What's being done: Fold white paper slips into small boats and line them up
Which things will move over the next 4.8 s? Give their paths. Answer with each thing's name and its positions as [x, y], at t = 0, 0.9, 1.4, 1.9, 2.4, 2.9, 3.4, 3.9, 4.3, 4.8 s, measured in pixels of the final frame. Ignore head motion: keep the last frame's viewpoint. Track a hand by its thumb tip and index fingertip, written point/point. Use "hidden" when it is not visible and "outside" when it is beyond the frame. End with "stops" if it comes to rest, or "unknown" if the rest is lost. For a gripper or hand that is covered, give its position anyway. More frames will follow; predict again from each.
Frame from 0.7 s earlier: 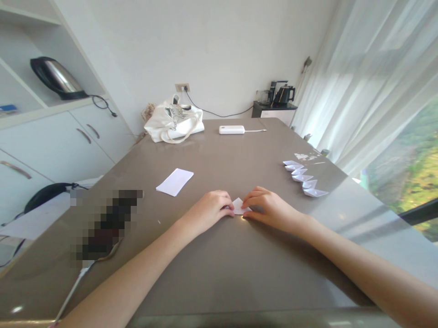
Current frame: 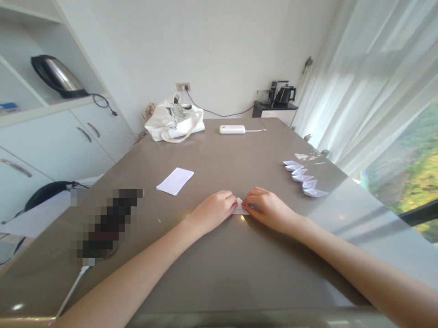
left hand: [238, 204]/[235, 209] [235, 200]/[235, 202] [235, 207]/[233, 203] [238, 205]/[233, 201] [224, 205]/[227, 201] [238, 208]/[236, 200] [236, 203]/[238, 206] [233, 205]/[234, 210] [233, 204]/[233, 207] [234, 205]/[233, 200]
right hand: [244, 206]/[244, 211] [245, 204]/[246, 199] [249, 204]/[252, 197] [236, 205]/[241, 199] [253, 209]/[250, 192] [254, 208]/[247, 198] [248, 202]/[244, 207] [248, 205]/[247, 210] [248, 205]/[249, 210] [248, 206]/[248, 205]

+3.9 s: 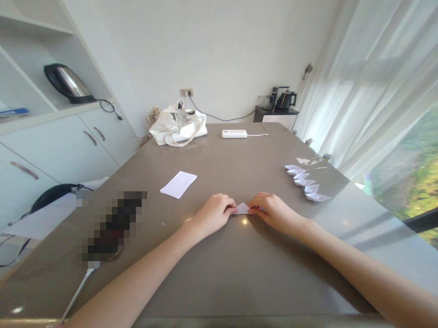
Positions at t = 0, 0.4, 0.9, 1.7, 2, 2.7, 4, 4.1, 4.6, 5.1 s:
folded white paper slip: [242, 210] [242, 209] [241, 208] [245, 207] [247, 204] [244, 208] [245, 208] [245, 208] [244, 202] [241, 200]
left hand: [236, 209]/[237, 214] [235, 208]/[236, 211] [237, 209]/[236, 204] [238, 207]/[234, 210] [242, 204]/[241, 206] [244, 203]/[242, 209] [240, 205]/[238, 218] [241, 204]/[239, 219] [242, 201]/[241, 206] [239, 200]/[240, 206]
right hand: [251, 209]/[249, 214] [251, 210]/[251, 214] [250, 210]/[251, 209] [247, 212]/[247, 208] [247, 205]/[246, 206] [247, 200]/[246, 209] [250, 197]/[251, 208] [250, 198]/[251, 208] [250, 197]/[252, 194] [244, 204]/[242, 209]

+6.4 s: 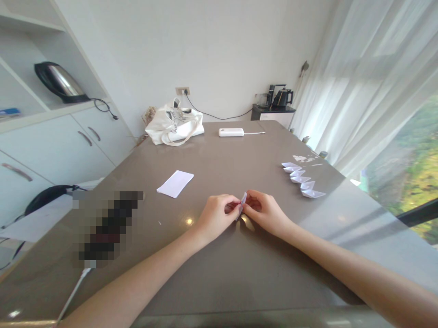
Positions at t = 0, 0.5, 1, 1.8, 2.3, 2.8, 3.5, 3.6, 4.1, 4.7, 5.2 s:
left hand: [242, 206]/[245, 207] [239, 205]/[245, 202] [239, 202]/[241, 196] [239, 198]/[239, 198] [242, 200]/[240, 201] [243, 202]/[242, 196] [242, 203]/[242, 205] [243, 204]/[242, 207] [242, 205]/[241, 209] [244, 206]/[241, 209] [244, 204]/[245, 208]
right hand: [243, 207]/[245, 209] [243, 204]/[244, 198] [243, 201]/[241, 197] [245, 197]/[249, 192] [244, 198]/[243, 202] [243, 200]/[243, 205] [243, 201]/[245, 208] [242, 204]/[246, 209] [242, 202]/[245, 208] [242, 204]/[248, 210] [244, 204]/[248, 207]

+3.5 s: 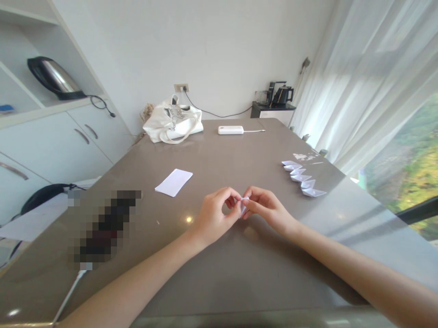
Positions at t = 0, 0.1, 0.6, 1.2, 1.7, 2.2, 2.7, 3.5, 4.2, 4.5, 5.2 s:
left hand: [241, 202]/[241, 204] [243, 204]/[242, 206] [242, 205]/[240, 208] [243, 205]/[240, 209] [244, 203]/[245, 207] [245, 200]/[245, 199] [241, 197]/[239, 204] [245, 204]/[239, 202] [245, 211]/[245, 208] [241, 201]/[244, 194] [248, 208]/[243, 205]
right hand: [243, 200]/[245, 207] [242, 203]/[246, 209] [242, 202]/[245, 208] [242, 204]/[247, 210] [244, 203]/[248, 206] [243, 204]/[246, 203] [240, 208]/[241, 205] [246, 203]/[246, 206] [245, 200]/[243, 191] [246, 203]/[254, 195] [243, 203]/[244, 209]

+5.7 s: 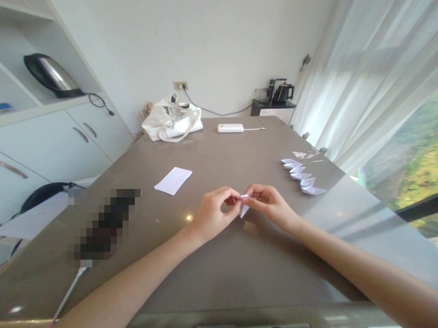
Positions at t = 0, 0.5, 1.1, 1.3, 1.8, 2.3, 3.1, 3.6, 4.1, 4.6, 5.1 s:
folded white paper slip: [244, 205] [246, 206] [242, 209] [241, 209] [241, 199] [239, 197] [241, 200] [239, 208] [236, 203] [237, 200] [236, 199]
left hand: [242, 201]/[241, 204] [243, 207]/[242, 211] [245, 199]/[243, 204] [244, 199]/[240, 205] [242, 200]/[240, 196] [242, 203]/[237, 204] [242, 199]/[245, 198] [242, 199]/[243, 204] [237, 195]/[238, 201] [238, 192]/[239, 197] [237, 191]/[238, 197]
right hand: [242, 199]/[244, 204] [242, 206]/[250, 207] [244, 207]/[247, 196] [245, 200]/[247, 199] [246, 198]/[245, 190] [243, 204]/[243, 204] [242, 201]/[242, 198] [240, 205]/[244, 209] [241, 202]/[243, 205] [243, 196]/[244, 202] [238, 201]/[245, 213]

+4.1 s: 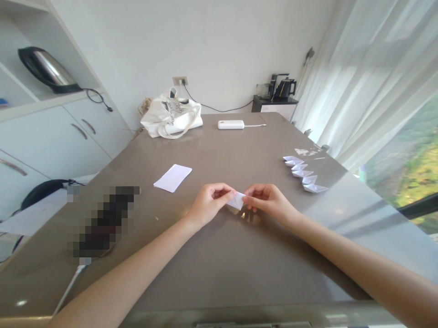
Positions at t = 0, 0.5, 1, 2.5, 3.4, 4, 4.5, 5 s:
folded white paper slip: [237, 200] [237, 197] [236, 197] [240, 200] [238, 215] [239, 212] stops
left hand: [238, 193]/[238, 199] [238, 189]/[239, 195] [238, 189]/[238, 194] [238, 201]/[240, 204] [235, 213]/[233, 216] [235, 210]/[230, 212] [232, 205]/[230, 211] [232, 205]/[231, 209]
right hand: [242, 200]/[243, 203] [243, 194]/[245, 200] [239, 199]/[245, 211] [244, 205]/[242, 199] [245, 217]/[245, 222] [246, 209]/[248, 216] [245, 206]/[252, 213] [245, 207]/[252, 212]

